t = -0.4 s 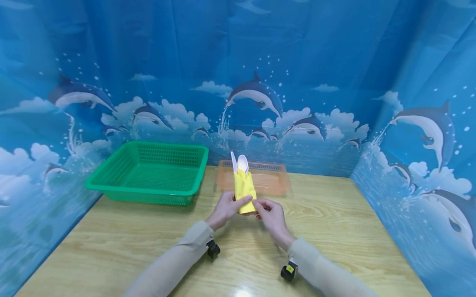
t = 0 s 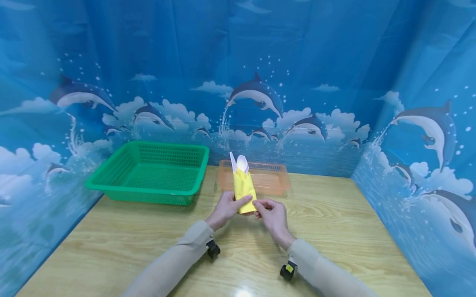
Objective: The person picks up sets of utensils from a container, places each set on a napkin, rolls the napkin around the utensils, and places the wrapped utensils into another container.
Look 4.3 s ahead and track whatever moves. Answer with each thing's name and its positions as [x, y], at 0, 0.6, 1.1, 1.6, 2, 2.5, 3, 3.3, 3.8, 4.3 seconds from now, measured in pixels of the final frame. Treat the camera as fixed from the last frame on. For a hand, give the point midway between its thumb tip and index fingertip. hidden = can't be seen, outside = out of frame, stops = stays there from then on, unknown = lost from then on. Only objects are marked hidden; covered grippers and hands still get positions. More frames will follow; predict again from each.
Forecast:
yellow napkin roll with white utensils: [244, 188] [242, 188] [244, 191] [247, 194] [249, 195] [251, 196] [247, 194] [243, 191] [233, 179] [218, 167]
left hand: [251, 198] [249, 198] [251, 202] [253, 205] [256, 207] [257, 208] [253, 207] [249, 203] [239, 191] [222, 176]
right hand: [253, 203] [250, 203] [253, 194] [254, 190] [255, 186] [256, 184] [260, 182] [259, 183] [261, 184] [269, 181]

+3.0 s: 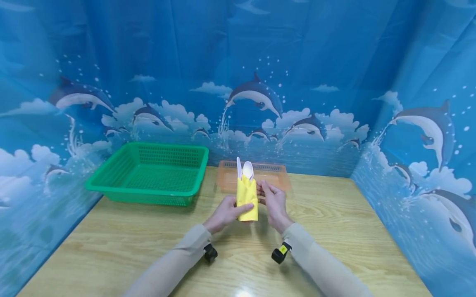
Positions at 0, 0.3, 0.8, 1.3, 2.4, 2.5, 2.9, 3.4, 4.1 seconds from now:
yellow napkin roll with white utensils: [247, 195] [243, 191] [233, 179] [218, 167] [187, 170] [188, 172] [189, 177] [190, 181] [189, 182]
left hand: [252, 207] [248, 203] [239, 191] [222, 176] [182, 180] [182, 181] [182, 185] [183, 187] [180, 185]
right hand: [259, 183] [258, 183] [260, 184] [268, 181] [277, 185] [277, 185] [276, 186] stops

